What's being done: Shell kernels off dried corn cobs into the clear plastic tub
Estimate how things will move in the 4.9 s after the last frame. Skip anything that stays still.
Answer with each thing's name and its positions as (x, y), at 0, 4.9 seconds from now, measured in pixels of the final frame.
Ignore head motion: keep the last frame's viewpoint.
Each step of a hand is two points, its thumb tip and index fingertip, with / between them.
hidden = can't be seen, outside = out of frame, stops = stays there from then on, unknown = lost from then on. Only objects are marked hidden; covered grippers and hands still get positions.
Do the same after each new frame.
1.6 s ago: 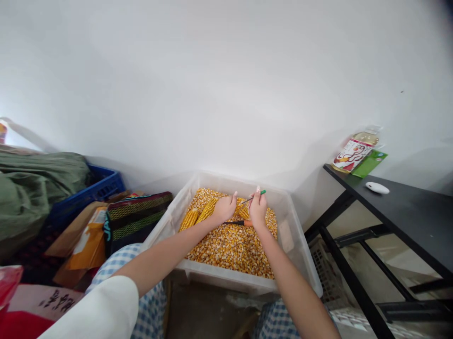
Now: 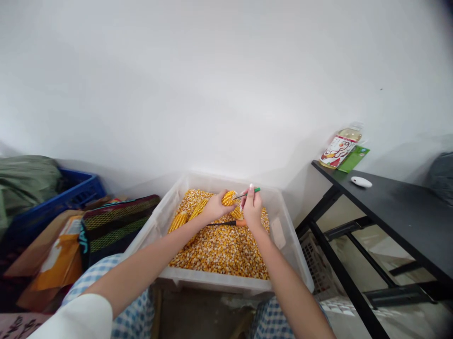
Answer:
short dried yellow corn cob: (228, 199) (225, 215)
left hand: (236, 206)/(232, 195) (235, 198)/(238, 207)

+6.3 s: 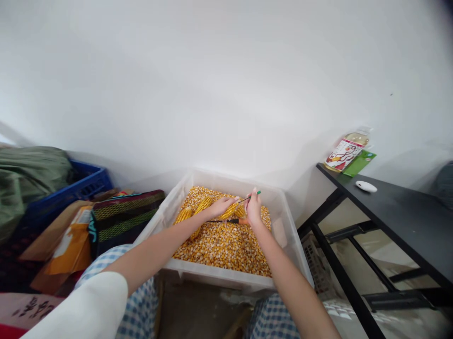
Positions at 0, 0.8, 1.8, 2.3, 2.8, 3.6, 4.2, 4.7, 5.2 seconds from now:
small green-capped screwdriver: (251, 197) (246, 196) (247, 199) (249, 194) (241, 197) (247, 194) stops
left hand: (238, 199)/(238, 207) (236, 198)/(239, 203) (238, 196)/(240, 203) (237, 194)/(238, 203) (236, 193)/(240, 201) (239, 195)/(243, 201) (237, 194)/(240, 203) (240, 200)/(239, 208) (233, 190)/(234, 199)
right hand: (257, 189)/(248, 197) (248, 191)/(244, 198) (257, 190)/(248, 200) (253, 188)/(247, 196) (242, 194)/(241, 199) (250, 189)/(245, 197) (252, 188)/(247, 196) (246, 191)/(242, 196) (249, 188)/(245, 196)

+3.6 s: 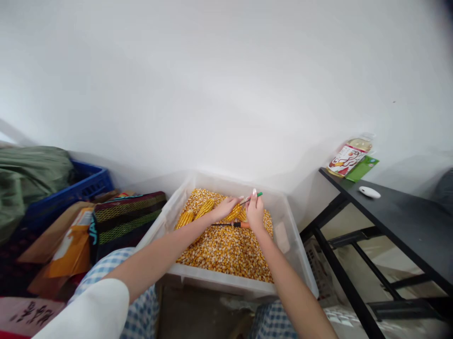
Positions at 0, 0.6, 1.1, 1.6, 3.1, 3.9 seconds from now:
small green-capped screwdriver: (251, 198) (253, 198) (248, 200) (251, 198) (244, 198) (240, 203)
short dried yellow corn cob: (232, 213) (231, 212) (233, 215) (227, 207) (227, 205) (219, 200)
left hand: (243, 198)/(246, 204) (241, 198)/(243, 206) (243, 203)/(242, 211) (236, 193)/(237, 202) (232, 189)/(240, 202) (225, 185)/(228, 195)
right hand: (254, 192)/(249, 200) (256, 192)/(251, 199) (249, 195)/(245, 199) (253, 191)/(248, 199) (245, 195)/(240, 200) (237, 202)/(234, 204)

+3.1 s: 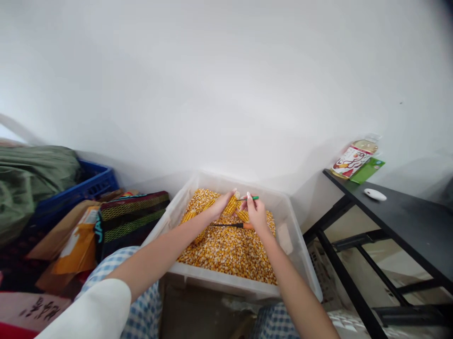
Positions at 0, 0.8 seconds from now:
short dried yellow corn cob: (230, 205) (222, 200)
left hand: (236, 190)/(243, 203) (228, 185)/(231, 196)
right hand: (249, 196)/(243, 201) (240, 203)/(237, 205)

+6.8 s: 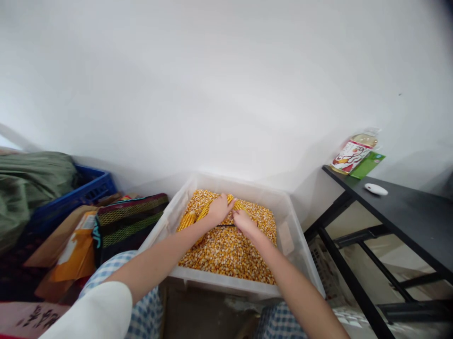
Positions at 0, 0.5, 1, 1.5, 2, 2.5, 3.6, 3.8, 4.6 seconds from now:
small green-capped screwdriver: (236, 212) (238, 206) (239, 206) (241, 208) (240, 206) (237, 201) (238, 201) (238, 201) (247, 196)
short dried yellow corn cob: (229, 205) (224, 204) (219, 202) (222, 201) (220, 196) (221, 186) (222, 191) (221, 192) (213, 227)
right hand: (234, 209)/(230, 218) (235, 205)/(234, 211) (235, 206)/(233, 210) (235, 208)/(236, 217) (236, 205)/(235, 211) (237, 204)/(234, 204) (237, 203)/(234, 204) (236, 203)/(234, 204) (245, 197)/(241, 200)

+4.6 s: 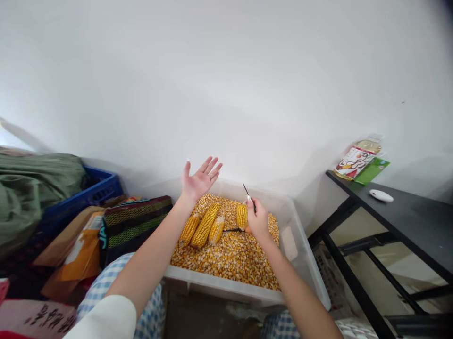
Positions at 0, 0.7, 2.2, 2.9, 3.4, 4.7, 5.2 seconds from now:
small green-capped screwdriver: (251, 200) (235, 215) (243, 212) (244, 205) (241, 205) (238, 209) (244, 207)
short dried yellow corn cob: (217, 230) (217, 230) (214, 237) (232, 204) (225, 200) (227, 206) (228, 204)
left hand: (191, 161)/(211, 156) (188, 159)/(211, 151) (229, 237)/(222, 229) (236, 194)/(235, 201) (228, 184)/(237, 194) (231, 187)/(237, 195) (235, 187)/(238, 194)
right hand: (249, 201)/(245, 203) (231, 213)/(230, 217) (241, 209)/(240, 217) (232, 211)/(238, 209) (239, 204)/(233, 208) (236, 209)/(234, 217) (241, 208)/(241, 217)

